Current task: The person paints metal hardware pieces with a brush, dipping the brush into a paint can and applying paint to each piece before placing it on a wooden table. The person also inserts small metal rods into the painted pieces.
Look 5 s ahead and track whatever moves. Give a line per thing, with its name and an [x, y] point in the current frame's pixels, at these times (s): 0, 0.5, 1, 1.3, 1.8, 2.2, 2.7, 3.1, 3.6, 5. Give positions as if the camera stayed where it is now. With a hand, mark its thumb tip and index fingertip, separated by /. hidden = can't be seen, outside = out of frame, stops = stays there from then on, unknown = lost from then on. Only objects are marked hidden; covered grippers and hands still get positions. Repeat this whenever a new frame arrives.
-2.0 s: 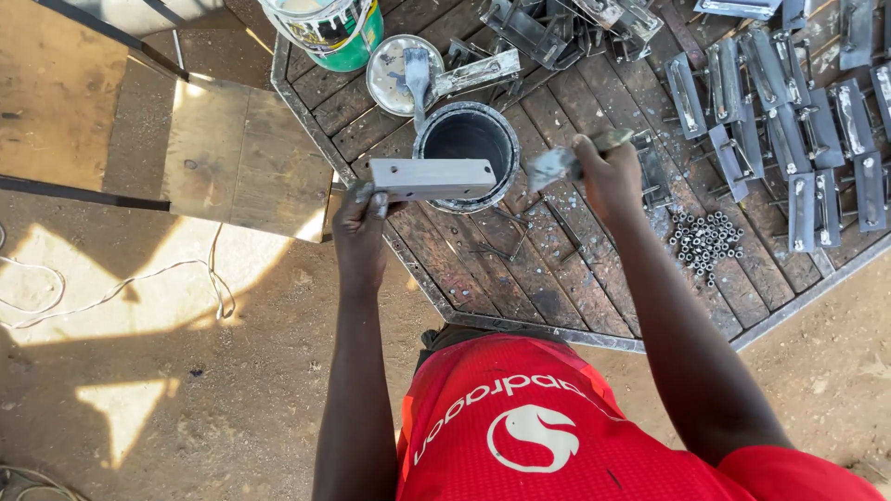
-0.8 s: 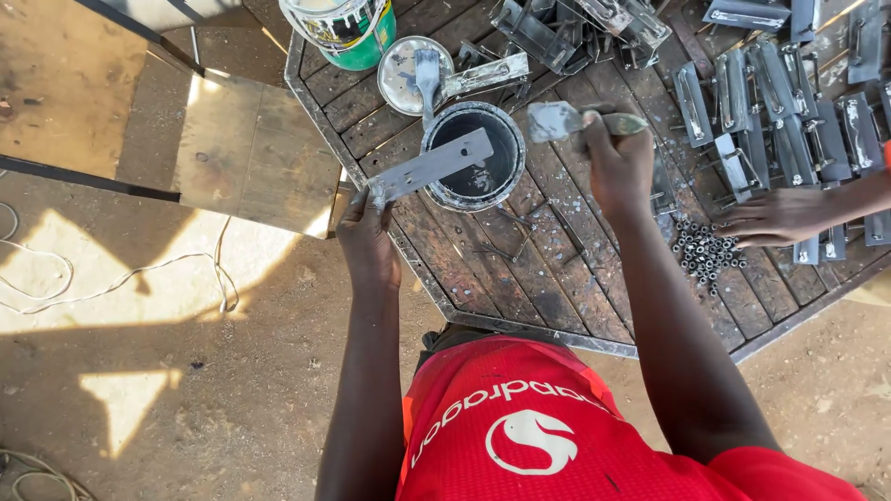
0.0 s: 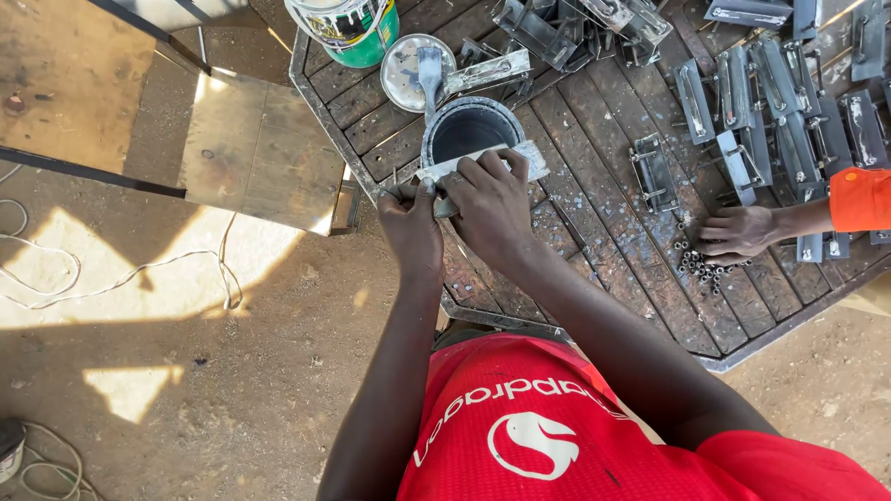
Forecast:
gray metal angle bracket: [476, 166] [449, 184] [397, 206] [371, 191] [394, 161] [419, 153] [401, 154] [414, 150] [440, 154] [446, 167]
paintbrush with olive handle: [445, 206] [466, 184] [506, 130] [467, 141] [476, 138] [495, 132] [460, 144] [498, 134] [518, 116] [496, 118]
left hand: [428, 186]/[414, 188] [442, 197]/[435, 181] [359, 214]/[365, 234] [347, 218]/[349, 215] [355, 198]/[353, 194] [379, 186]/[376, 188] [365, 185]/[363, 183] [378, 180]/[376, 183] [399, 179]/[400, 181] [408, 173]/[403, 173]
right hand: [436, 196]/[450, 189] [461, 189]/[460, 180] [506, 94]/[514, 132] [468, 145]/[467, 139] [484, 136]/[483, 129] [500, 129]/[503, 132] [456, 150]/[458, 133] [496, 133]/[503, 126] [541, 96]/[540, 103] [509, 101]/[513, 113]

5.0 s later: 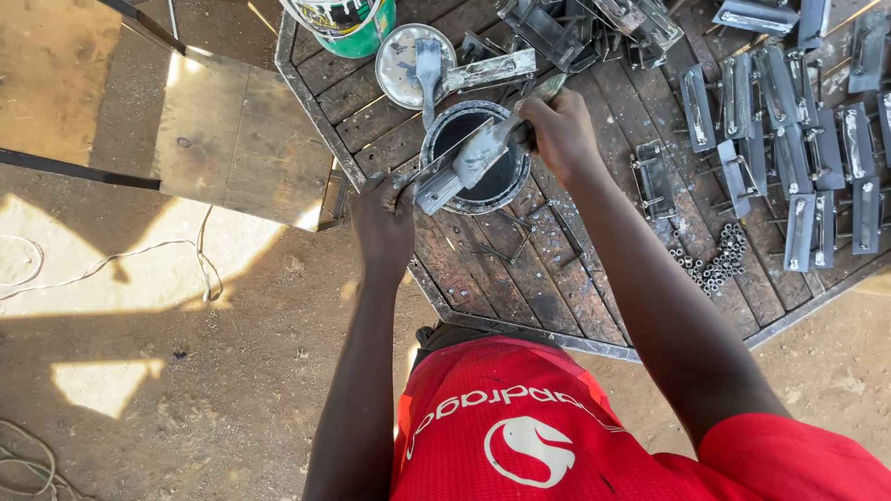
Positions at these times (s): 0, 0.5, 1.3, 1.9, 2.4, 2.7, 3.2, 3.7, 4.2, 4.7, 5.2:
gray metal angle bracket: [451, 177] [453, 167] [457, 170] [459, 178] [469, 177] [458, 167] [456, 169] [455, 171] [461, 162] [467, 168] [456, 172]
paintbrush with olive handle: [507, 128] [536, 112] [559, 110] [544, 120] [511, 143] [544, 114] [544, 118] [581, 106] [535, 110] [533, 126] [487, 140]
left hand: [412, 183]/[405, 181] [403, 187]/[394, 177] [409, 192]/[408, 192] [410, 199]/[408, 191] [417, 188]/[423, 183] [404, 186]/[409, 180] [400, 186]/[409, 180] [397, 187]/[401, 176] [403, 180]/[411, 179] stops
right hand: [521, 110]/[525, 124] [550, 96]/[553, 110] [578, 98]/[576, 107] [557, 99]/[553, 109] [526, 131]/[524, 139] [558, 114]/[559, 116] [563, 114]/[570, 120] [596, 104]/[600, 105] [550, 132]/[553, 106] [543, 116]/[544, 115] [494, 130]/[492, 152]

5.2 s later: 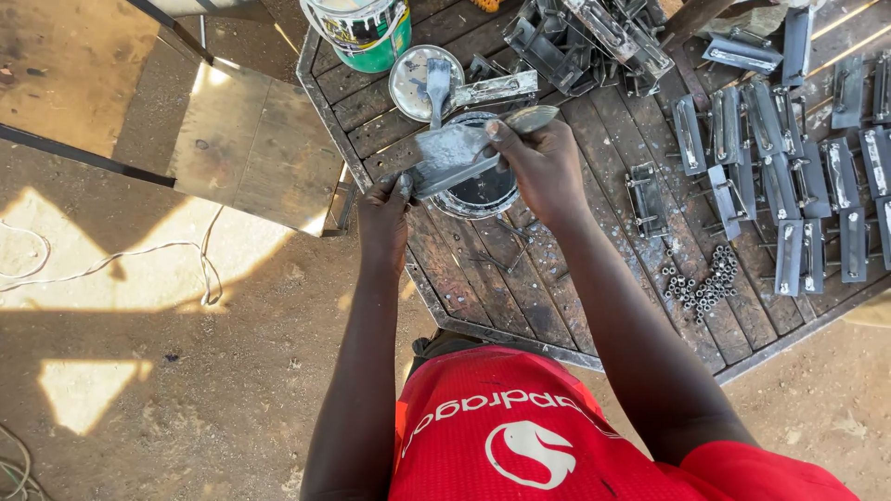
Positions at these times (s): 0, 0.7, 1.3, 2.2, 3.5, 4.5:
gray metal angle bracket: [457, 173] [454, 168] [455, 166] [455, 174] [473, 186] [421, 131]
paintbrush with olive handle: [486, 135] [559, 104] [573, 111] [618, 123] [531, 148] [578, 152]
left hand: [408, 174]/[417, 174] [395, 181]/[402, 176] [394, 176]/[399, 171] [388, 179]/[396, 175] [418, 190]/[424, 180] [400, 202]/[407, 202]
right hand: [493, 125]/[490, 147] [568, 97]/[565, 110] [580, 102]/[582, 112] [624, 109]/[628, 120] [542, 137]/[543, 140] [589, 159]/[586, 147]

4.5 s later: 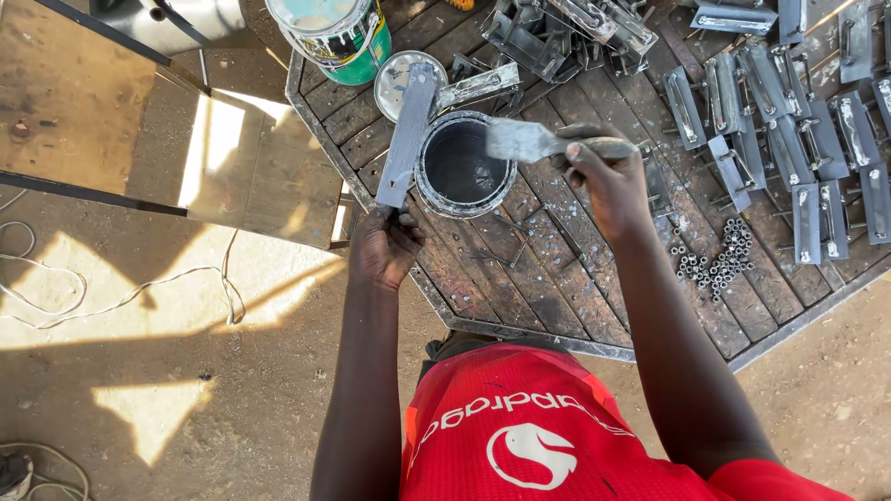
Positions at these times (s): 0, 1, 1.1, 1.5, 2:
gray metal angle bracket: [405, 139] [455, 161] [461, 154] [425, 150] [420, 163]
paintbrush with olive handle: [557, 143] [541, 101] [602, 48] [508, 150] [498, 155]
left hand: [393, 211]/[399, 210] [427, 203]/[424, 217] [422, 204]/[425, 214] [405, 215]/[400, 214] [401, 220]/[400, 223]
right hand: [568, 148]/[564, 137] [565, 106]/[547, 98] [609, 51]/[606, 41] [517, 186]/[512, 163] [518, 195]/[499, 175]

